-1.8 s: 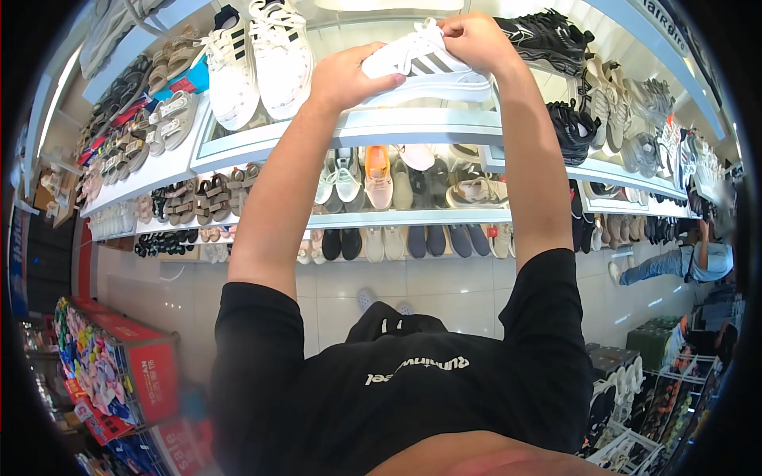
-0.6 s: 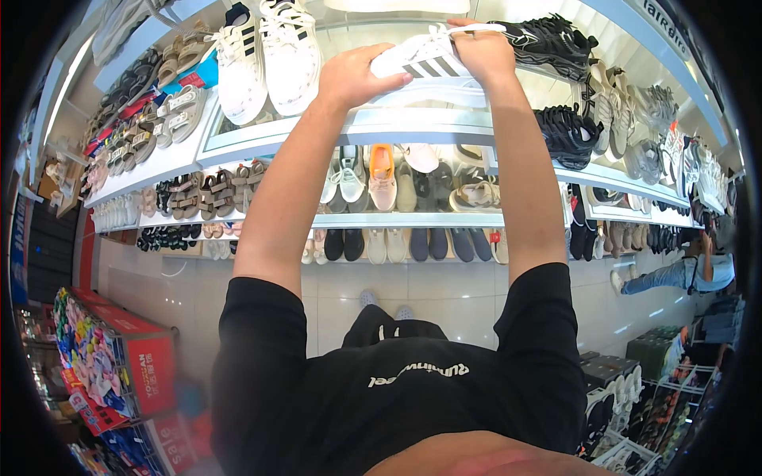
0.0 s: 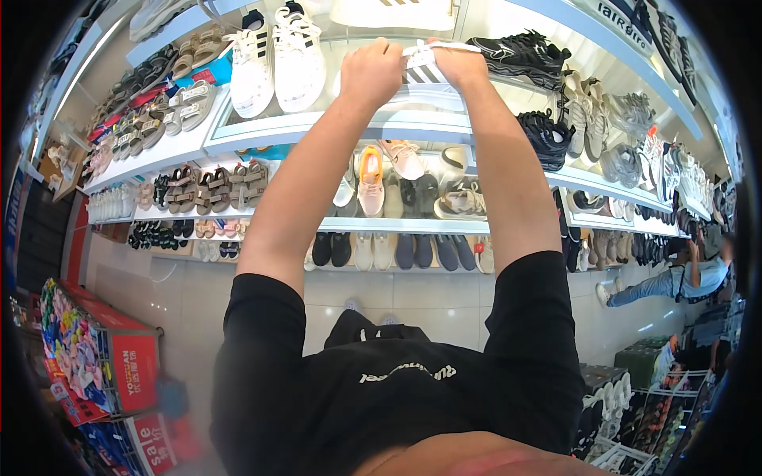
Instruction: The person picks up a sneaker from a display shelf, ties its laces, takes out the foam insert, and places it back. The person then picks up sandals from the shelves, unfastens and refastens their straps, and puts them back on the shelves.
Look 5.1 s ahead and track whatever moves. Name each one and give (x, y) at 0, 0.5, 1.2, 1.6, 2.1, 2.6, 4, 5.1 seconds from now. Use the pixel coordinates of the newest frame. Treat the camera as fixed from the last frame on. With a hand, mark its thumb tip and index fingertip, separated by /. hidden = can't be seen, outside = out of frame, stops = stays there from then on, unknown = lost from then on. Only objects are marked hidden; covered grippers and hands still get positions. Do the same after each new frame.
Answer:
left hand: (408, 63)/(393, 60) (401, 79)/(391, 87) (403, 84)/(396, 90) (401, 85)/(394, 92) (372, 235)/(364, 225) (316, 389)/(314, 391) (301, 355)/(304, 358) (283, 377)/(288, 379)
right hand: (429, 43)/(439, 51) (430, 46)/(444, 53) (433, 43)/(445, 54) (436, 45)/(446, 52) (437, 43)/(447, 50) (451, 47)/(458, 51) (451, 54)/(469, 62) (391, 152)/(414, 136)

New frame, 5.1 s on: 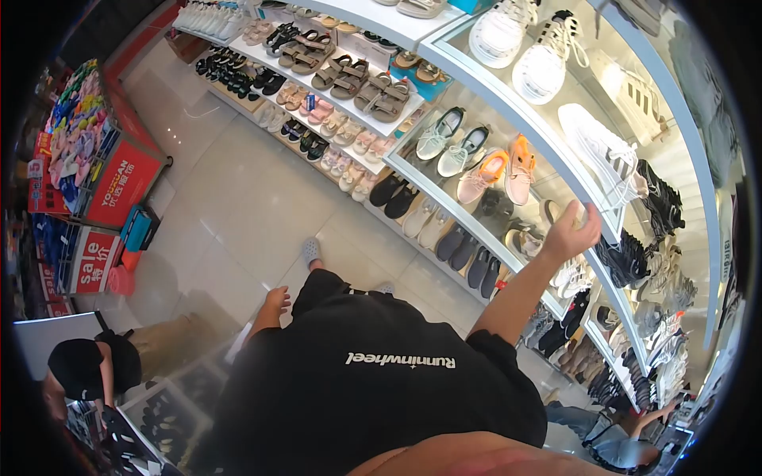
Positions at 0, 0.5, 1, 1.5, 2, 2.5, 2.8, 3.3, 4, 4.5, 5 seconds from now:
small white foam insert: (580, 218) (413, 170) (311, 155) (294, 150) (286, 106) (251, 98) (208, 93) (211, 41) (219, 13) (219, 15) (213, 16)
left hand: (286, 286)/(287, 290) (262, 274)/(265, 280) (228, 260)/(234, 266) (230, 261)/(237, 267) (218, 200)/(223, 208) (211, 217)/(218, 224) (175, 182)/(182, 188) (165, 168)/(171, 177) (151, 122)/(155, 130) (139, 117)/(143, 123) (145, 116)/(148, 123)
right hand: (570, 200)/(589, 203) (398, 169)/(408, 163) (299, 161)/(312, 153) (286, 156)/(297, 149) (280, 110)/(286, 107) (244, 102)/(251, 100) (203, 96)/(211, 94) (204, 45)/(214, 38) (211, 19)/(223, 8) (210, 20)/(227, 13) (206, 21)/(220, 14)

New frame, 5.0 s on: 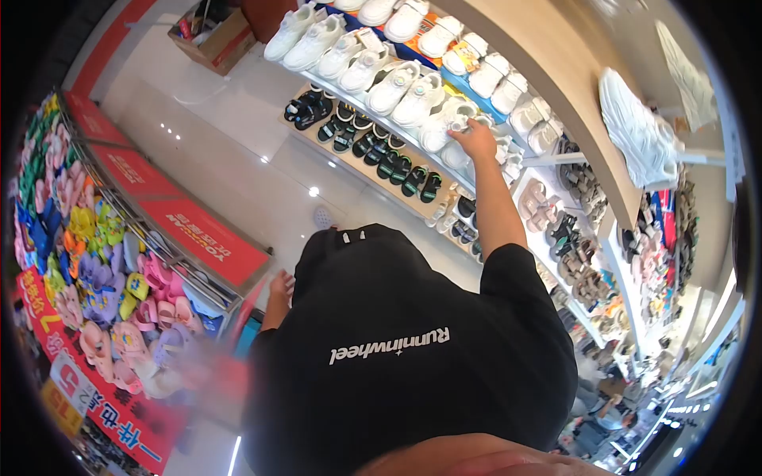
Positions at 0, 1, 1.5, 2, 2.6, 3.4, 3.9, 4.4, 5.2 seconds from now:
left hand: (281, 268)/(285, 270) (288, 229)/(286, 232) (270, 189)/(268, 194) (293, 212)/(289, 214) (371, 273)/(365, 269) (493, 299)/(485, 294) (567, 322)/(566, 315) (637, 304)/(639, 304) (633, 294)/(632, 293)
right hand: (449, 134)/(468, 120) (436, 279)/(431, 284) (374, 293)/(372, 296) (373, 321)/(366, 322) (396, 385)/(390, 381) (442, 386)/(438, 383) (463, 372)/(465, 370) (603, 348)/(607, 349) (638, 336)/(641, 331)

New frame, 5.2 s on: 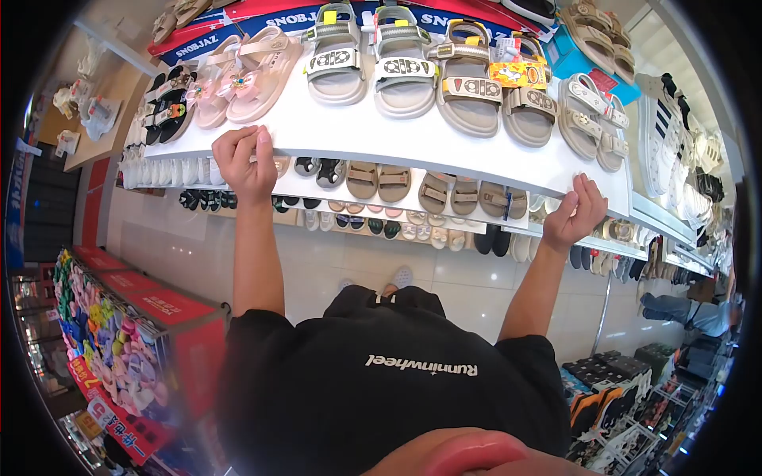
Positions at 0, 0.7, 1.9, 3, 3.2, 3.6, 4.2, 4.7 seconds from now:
left hand: (263, 131)/(264, 132) (264, 138)/(262, 135) (267, 146)/(261, 134) stops

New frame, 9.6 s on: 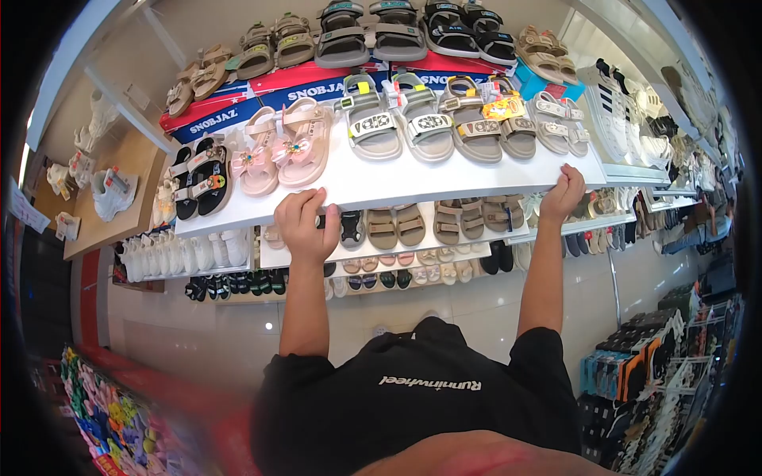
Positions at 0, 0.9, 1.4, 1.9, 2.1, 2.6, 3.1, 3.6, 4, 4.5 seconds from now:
pair of small white sandals: (560, 123) (560, 123) (560, 123) (559, 121) (569, 142) (566, 164) (334, 287) (293, 320) (294, 312) (385, 270)
left hand: (331, 207)/(322, 193) (329, 206)/(324, 190) (329, 207)/(322, 191) (329, 207)/(323, 190) (330, 209)/(324, 190) (335, 213)/(323, 193) (297, 311)/(332, 265) (270, 336)/(288, 297) (276, 329)/(283, 288) (357, 280)/(381, 235)
right hand: (563, 177)/(563, 168) (563, 177)/(563, 169) (566, 169)/(571, 160) (555, 139)/(560, 123) (558, 153)/(565, 139) (559, 189)/(572, 179) (354, 317)/(348, 293) (315, 343)/(298, 331) (331, 315)/(318, 298) (418, 271)/(415, 262)

